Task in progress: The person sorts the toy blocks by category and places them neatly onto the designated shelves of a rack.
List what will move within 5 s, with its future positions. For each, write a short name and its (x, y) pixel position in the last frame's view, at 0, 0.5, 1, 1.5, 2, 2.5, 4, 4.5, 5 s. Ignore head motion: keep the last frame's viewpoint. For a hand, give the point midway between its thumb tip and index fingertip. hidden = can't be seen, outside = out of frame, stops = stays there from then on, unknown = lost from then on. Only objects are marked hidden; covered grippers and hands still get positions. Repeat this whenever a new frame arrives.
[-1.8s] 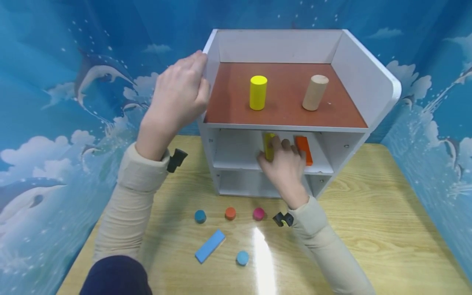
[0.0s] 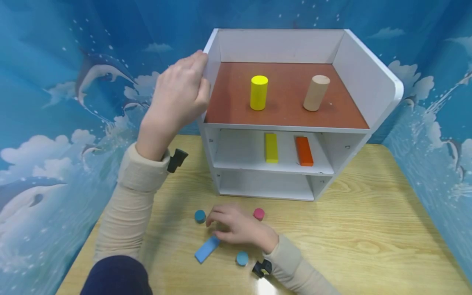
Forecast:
flat blue rectangular block: (208, 247) (208, 247) (209, 248) (206, 249) (207, 239) (213, 224) (238, 152) stops
right hand: (209, 230) (213, 245) (213, 246) (209, 251) (207, 245) (212, 231) (234, 157) (240, 150) (236, 148)

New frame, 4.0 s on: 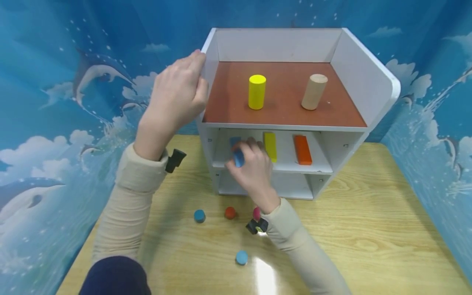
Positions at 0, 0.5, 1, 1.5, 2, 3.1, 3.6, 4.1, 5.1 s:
right hand: (233, 156) (239, 149) (235, 148) (235, 148) (235, 147) (235, 146) (234, 146) (232, 145) (229, 159)

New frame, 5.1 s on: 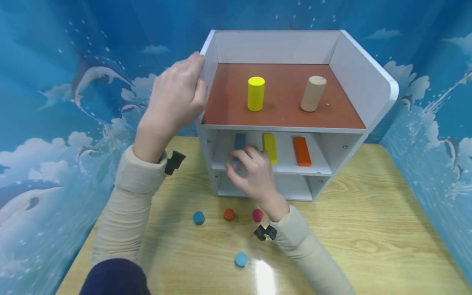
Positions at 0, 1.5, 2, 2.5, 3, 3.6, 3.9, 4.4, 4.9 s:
short orange cylinder block: (229, 215) (229, 215) (229, 215) (229, 213) (230, 202) (234, 186) stops
right hand: (228, 161) (226, 220) (228, 220) (228, 218) (227, 205) (231, 189) stops

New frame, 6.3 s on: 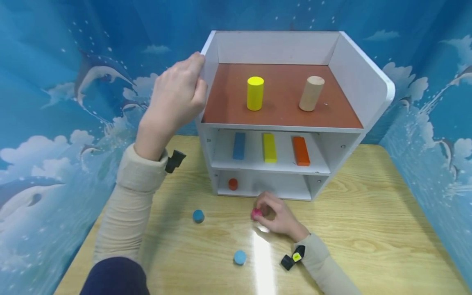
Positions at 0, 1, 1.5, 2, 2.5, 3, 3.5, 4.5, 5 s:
short pink cylinder block: (257, 214) (258, 212) (255, 205) (250, 190) (252, 186) stops
right hand: (255, 214) (254, 217) (251, 209) (246, 192) (248, 188) (248, 188) (248, 188) (244, 192) (223, 204)

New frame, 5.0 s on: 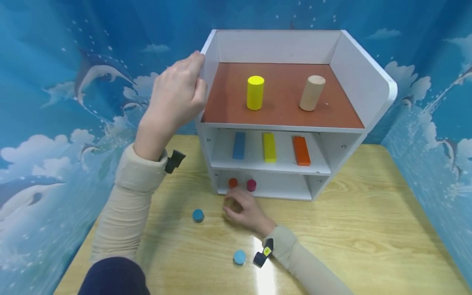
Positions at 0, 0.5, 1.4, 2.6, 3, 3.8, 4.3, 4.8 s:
short teal blue cylinder block: (198, 216) (198, 216) (198, 216) (207, 214) (211, 208) (232, 198) (255, 190) (270, 184)
right hand: (223, 204) (205, 216) (200, 222) (207, 220) (210, 214) (231, 204) (255, 195) (269, 189)

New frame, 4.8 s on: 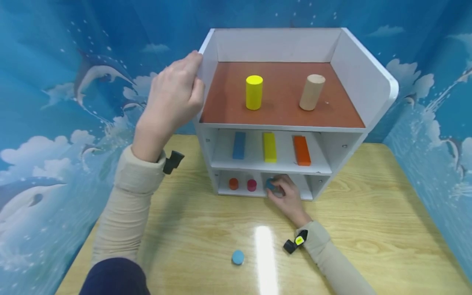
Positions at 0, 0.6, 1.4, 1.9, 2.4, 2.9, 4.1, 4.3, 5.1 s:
short light blue cylinder block: (237, 257) (237, 257) (237, 257) (237, 257) (237, 257) (237, 257) (238, 257) (238, 256) (248, 230)
right hand: (269, 189) (273, 189) (273, 187) (273, 188) (263, 201) (249, 225) (238, 261) (238, 259) (249, 235)

